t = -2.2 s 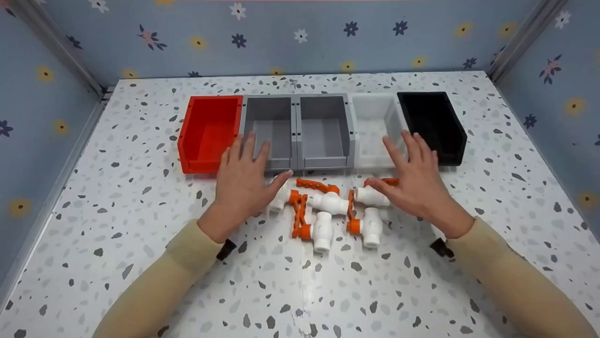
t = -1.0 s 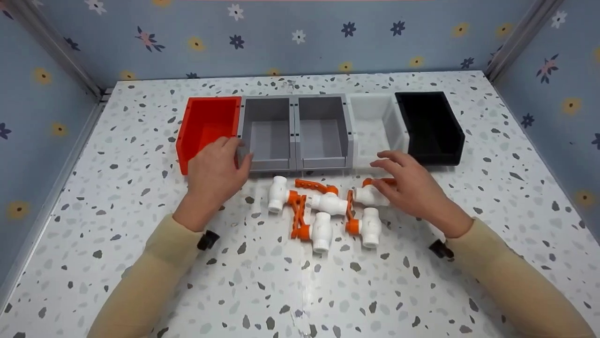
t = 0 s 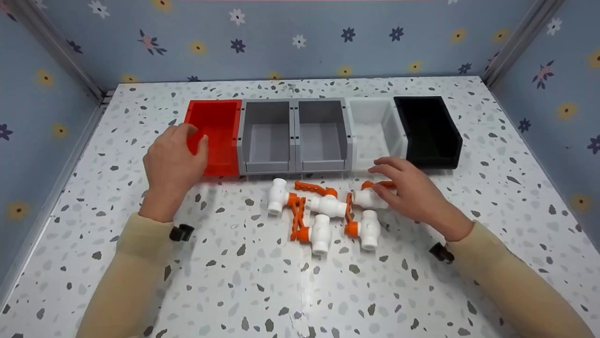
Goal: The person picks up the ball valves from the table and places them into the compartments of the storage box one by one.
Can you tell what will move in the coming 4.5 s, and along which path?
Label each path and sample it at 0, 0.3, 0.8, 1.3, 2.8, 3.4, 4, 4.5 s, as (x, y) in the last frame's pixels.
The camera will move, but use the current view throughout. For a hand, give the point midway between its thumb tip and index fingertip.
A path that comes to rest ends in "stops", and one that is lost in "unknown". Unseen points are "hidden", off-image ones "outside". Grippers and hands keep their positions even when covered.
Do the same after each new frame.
left hand: (194, 130) (184, 130) (178, 129) (176, 131) (179, 134) stops
right hand: (364, 176) (363, 176) (357, 182) (353, 186) (353, 193) stops

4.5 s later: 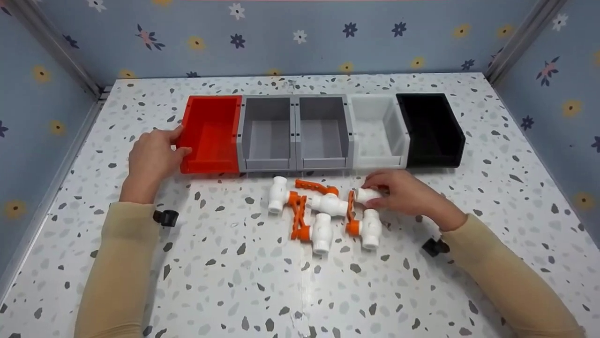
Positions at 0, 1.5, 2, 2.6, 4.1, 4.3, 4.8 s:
white ball valve with orange handle: (370, 195) (375, 193) (380, 186) (389, 171) (425, 130) (430, 127) (431, 126)
right hand: (356, 195) (360, 192) (365, 184) (376, 168) (414, 122) (420, 117) (420, 114)

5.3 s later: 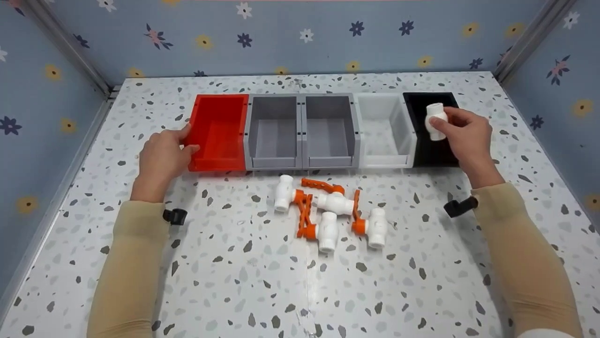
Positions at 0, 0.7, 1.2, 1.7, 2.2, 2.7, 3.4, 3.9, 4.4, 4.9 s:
white ball valve with orange handle: (437, 122) (430, 123) (428, 123) (425, 126) (423, 130) (424, 130) (424, 130) (426, 136) stops
right hand: (429, 110) (419, 112) (417, 113) (417, 119) (415, 123) (415, 124) (418, 124) (419, 124) stops

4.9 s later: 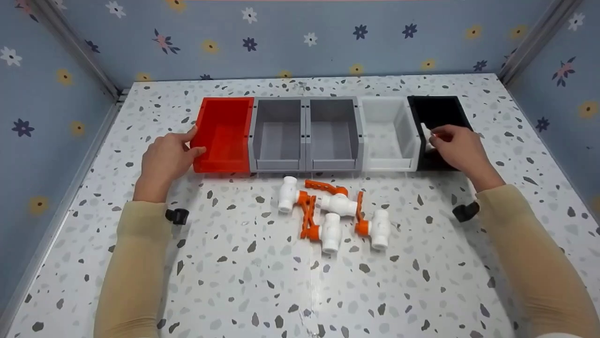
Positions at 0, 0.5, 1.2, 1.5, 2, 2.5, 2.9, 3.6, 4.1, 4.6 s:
right hand: (425, 130) (425, 133) (417, 145) (409, 154) (387, 176) (368, 206) (363, 221) (363, 228) stops

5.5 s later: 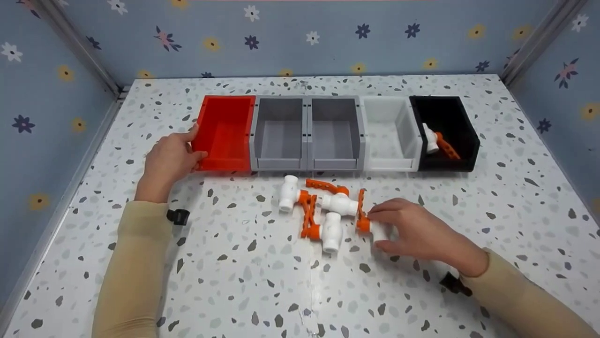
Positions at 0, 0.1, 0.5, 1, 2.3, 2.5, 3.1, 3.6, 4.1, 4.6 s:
white ball valve with orange handle: (376, 227) (376, 226) (379, 221) (383, 211) (393, 180) (393, 175) (393, 168) (391, 160) (387, 150) (385, 145)
right hand: (365, 227) (366, 226) (367, 221) (370, 211) (381, 179) (380, 175) (381, 168) (378, 159) (373, 150) (372, 145)

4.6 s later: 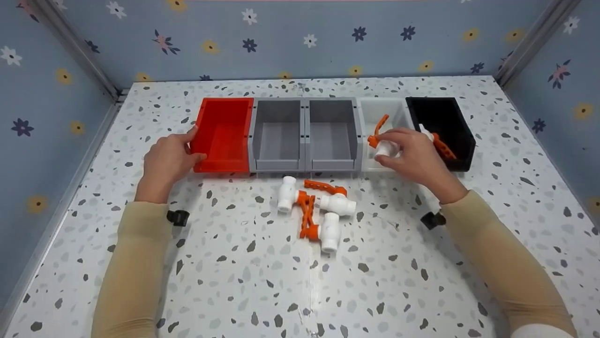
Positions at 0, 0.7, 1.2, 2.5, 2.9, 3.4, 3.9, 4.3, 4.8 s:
right hand: (370, 146) (365, 142) (361, 143) (361, 138) (361, 138) (363, 135) (361, 137) (357, 139) (352, 147)

